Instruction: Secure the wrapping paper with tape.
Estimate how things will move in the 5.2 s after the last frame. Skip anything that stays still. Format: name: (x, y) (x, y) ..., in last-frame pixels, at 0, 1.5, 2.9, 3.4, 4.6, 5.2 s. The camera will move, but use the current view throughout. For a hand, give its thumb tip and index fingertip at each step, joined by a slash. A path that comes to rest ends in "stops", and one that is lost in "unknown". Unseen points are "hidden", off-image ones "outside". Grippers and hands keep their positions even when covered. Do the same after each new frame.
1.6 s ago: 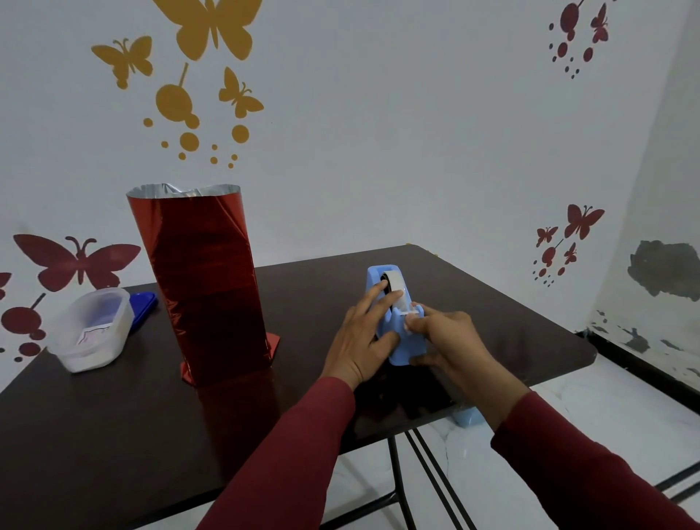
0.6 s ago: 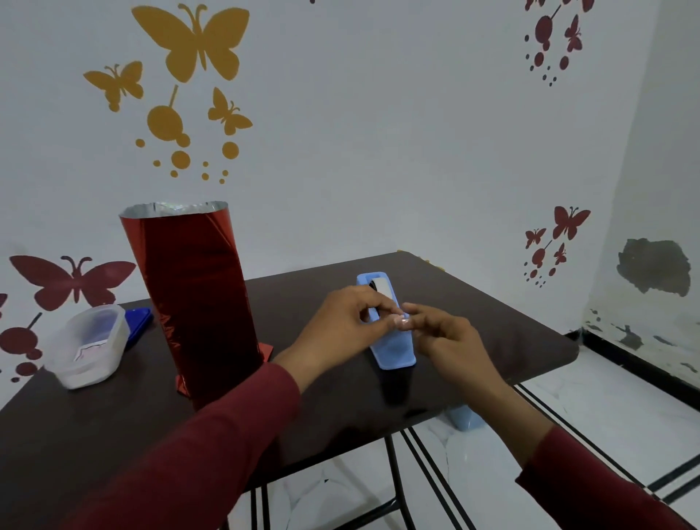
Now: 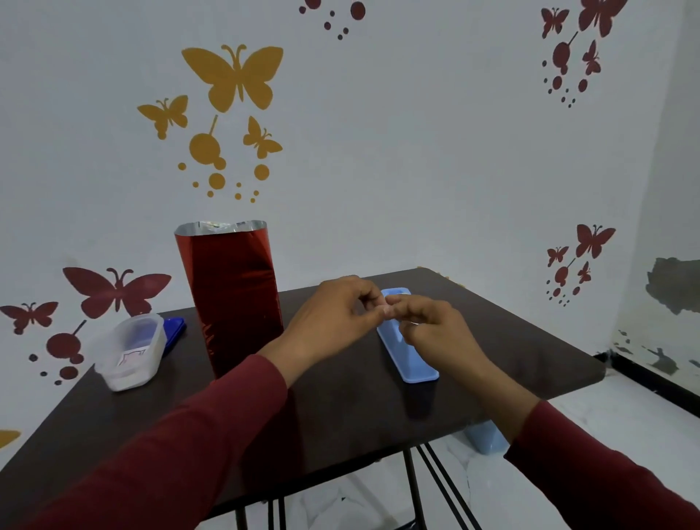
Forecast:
box wrapped in red foil paper: (235, 297) (235, 297) (244, 327) (244, 322) (251, 324) (254, 322)
left hand: (390, 306)/(385, 309) (151, 252)/(159, 252) (235, 278)/(233, 262) (245, 276)/(233, 258) (241, 282)/(234, 261) (241, 283)/(238, 259)
right hand: (408, 325)/(378, 311) (275, 249)/(284, 242) (199, 229)/(211, 221) (234, 245)/(241, 239) (244, 262)/(261, 223) (246, 269)/(252, 257)

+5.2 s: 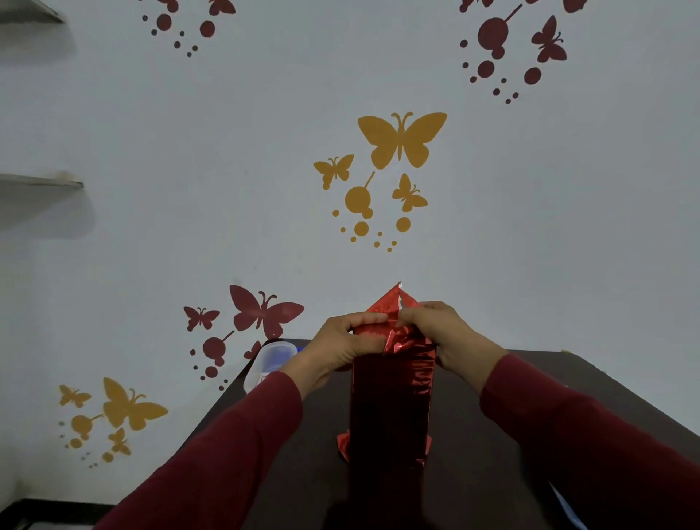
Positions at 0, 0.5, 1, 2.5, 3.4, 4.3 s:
box wrapped in red foil paper: (390, 385) (396, 384) (397, 382) (403, 378) stops
light blue tape dispenser: (565, 507) (565, 507) (565, 507) (599, 463) (596, 463) (603, 467)
left hand: (392, 346)/(391, 318) (392, 331)/(396, 317) (416, 314)/(406, 309) (615, 496)/(580, 391) (601, 506)/(572, 396) (576, 499)/(612, 422)
right hand: (397, 330)/(401, 317) (401, 320)/(402, 322) (433, 295)/(420, 308) (630, 435)/(644, 461) (596, 455)/(594, 462) (601, 485)/(598, 482)

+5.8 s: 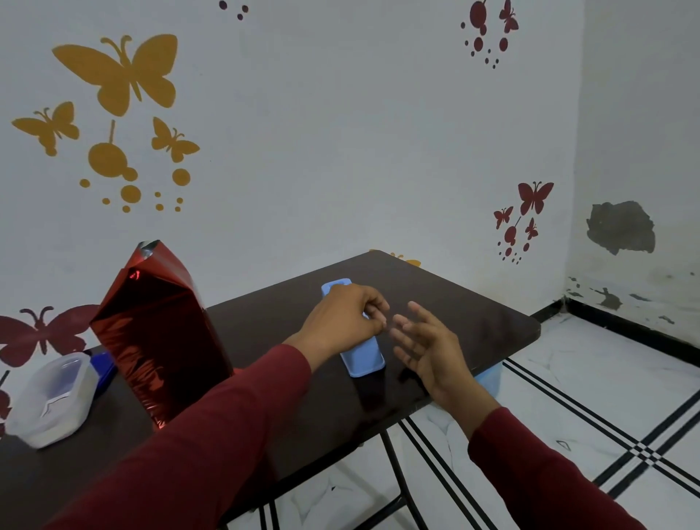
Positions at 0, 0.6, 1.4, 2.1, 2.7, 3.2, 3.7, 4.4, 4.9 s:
box wrapped in red foil paper: (162, 333) (162, 333) (156, 349) (172, 350) (175, 343) (181, 343) (182, 344) (170, 346) (166, 347)
left hand: (375, 321)/(385, 311) (349, 299)/(358, 290) (144, 283)/(122, 241) (134, 254)/(139, 256) (114, 280)/(115, 250) (143, 252)/(151, 242) (145, 251)/(152, 234) (131, 297)/(138, 274) (80, 265)/(103, 288)
right hand: (402, 328)/(404, 307) (389, 326)/(399, 308) (192, 259)/(219, 231) (169, 282)/(209, 243) (165, 284)/(207, 240) (173, 286)/(217, 248) (174, 290)/(212, 248) (160, 285)/(201, 249) (145, 293)/(199, 249)

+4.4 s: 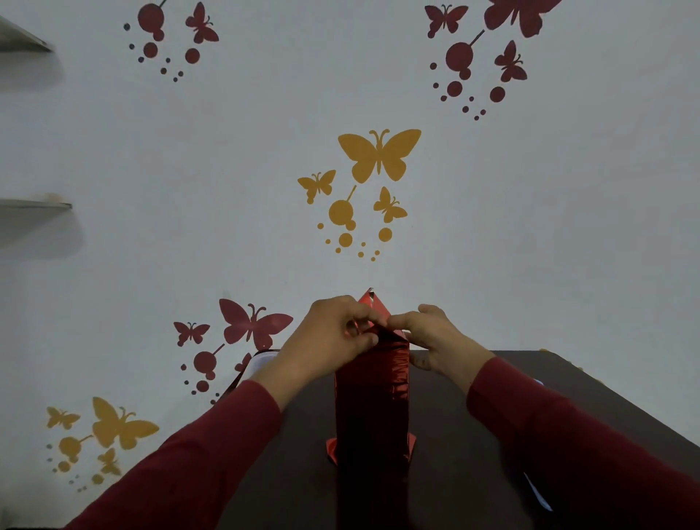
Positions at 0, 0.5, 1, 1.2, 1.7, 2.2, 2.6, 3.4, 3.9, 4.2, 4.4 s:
box wrapped in red foil paper: (372, 385) (371, 385) (373, 385) (373, 384) (372, 389) (371, 388) (372, 386) (371, 388) (372, 387) (372, 400) (371, 405)
left hand: (376, 336)/(387, 320) (359, 302)/(364, 323) (379, 340)/(375, 323) (382, 341)/(378, 319) (379, 340)/(374, 317) (377, 344)/(372, 322) (377, 346)/(372, 324) (375, 343)/(370, 316) (352, 326)/(336, 296) (341, 318)/(341, 327) (333, 319)/(335, 316)
right hand: (387, 330)/(415, 307) (374, 333)/(412, 305) (375, 332)/(418, 303) (381, 322)/(422, 291) (370, 328)/(386, 322) (372, 335)/(394, 316) (363, 332)/(392, 295) (367, 332)/(386, 309) (368, 336)/(384, 317) (346, 331)/(359, 338) (330, 349)/(355, 341)

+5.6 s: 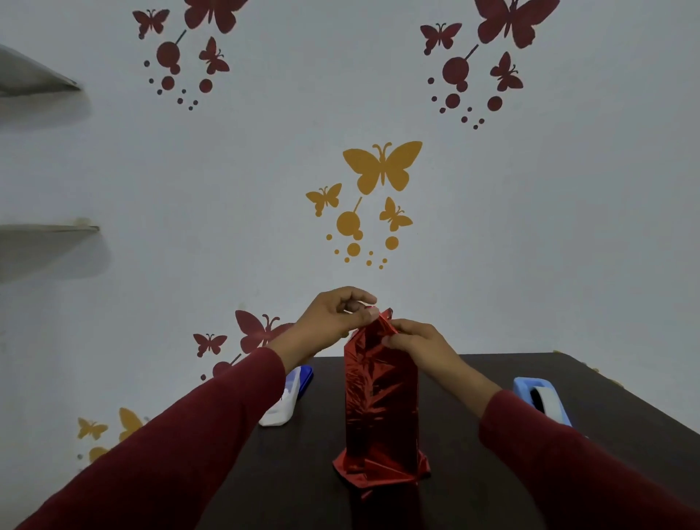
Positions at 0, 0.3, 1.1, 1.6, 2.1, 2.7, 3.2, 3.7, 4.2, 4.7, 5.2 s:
light blue tape dispenser: (544, 404) (544, 404) (544, 404) (544, 404) (562, 442) (561, 441) (561, 440) (560, 439) (565, 465) stops
piece of clear tape: hidden hidden hidden hidden hidden hidden hidden hidden (614, 468) (605, 442) (574, 438)
left hand: (377, 312)/(376, 305) (378, 318)/(373, 324) (374, 283)/(372, 282) (523, 399)/(513, 367) (589, 475)/(549, 384) (590, 472)/(547, 388) (576, 480)/(548, 388) (545, 486)/(542, 394) (616, 466)/(622, 442) (594, 437)/(597, 431) (559, 421)/(563, 413)
right hand: (385, 344)/(374, 334) (382, 340)/(374, 333) (400, 336)/(395, 314) (542, 383)/(536, 390) (560, 435)/(567, 441) (560, 436)/(566, 437) (570, 434)/(569, 441) (576, 453)/(575, 462) (622, 479)/(606, 458) (625, 475)/(622, 448) (576, 447)/(575, 433)

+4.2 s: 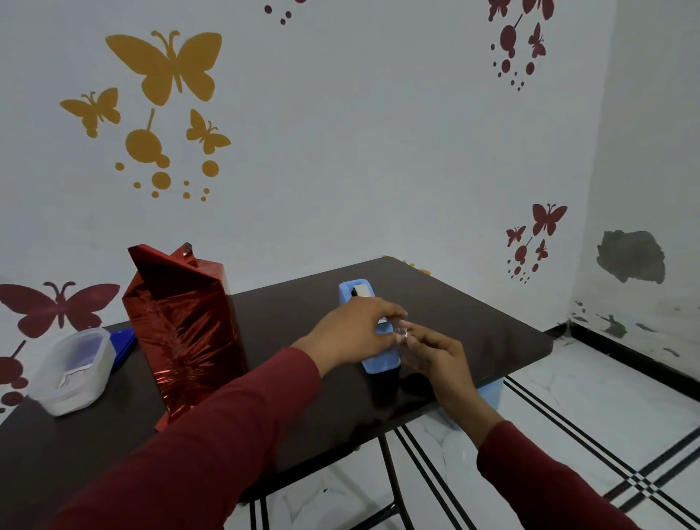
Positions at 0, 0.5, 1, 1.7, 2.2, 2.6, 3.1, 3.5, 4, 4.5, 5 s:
box wrapped in red foil paper: (186, 337) (186, 337) (186, 337) (186, 337) (175, 353) (190, 343) (199, 345) stops
piece of clear tape: (401, 333) (393, 316) (371, 321) (282, 298) (209, 260) hidden hidden hidden hidden hidden hidden
left hand: (400, 332)/(406, 313) (385, 315)/(388, 309) (360, 310)/(362, 302) (241, 261)/(244, 248) (150, 264)/(140, 235) (169, 250)/(165, 260) (188, 278)/(178, 273) (184, 275)/(173, 278) (173, 286)/(170, 283) stops
right hand: (408, 340)/(397, 328) (408, 336)/(408, 317) (372, 327)/(373, 316) (283, 288)/(278, 287) (205, 251)/(204, 250) (197, 262)/(236, 240) (200, 267)/(238, 243) (197, 277)/(231, 249) (184, 247)/(207, 227) (170, 262)/(162, 261) (173, 267)/(168, 271)

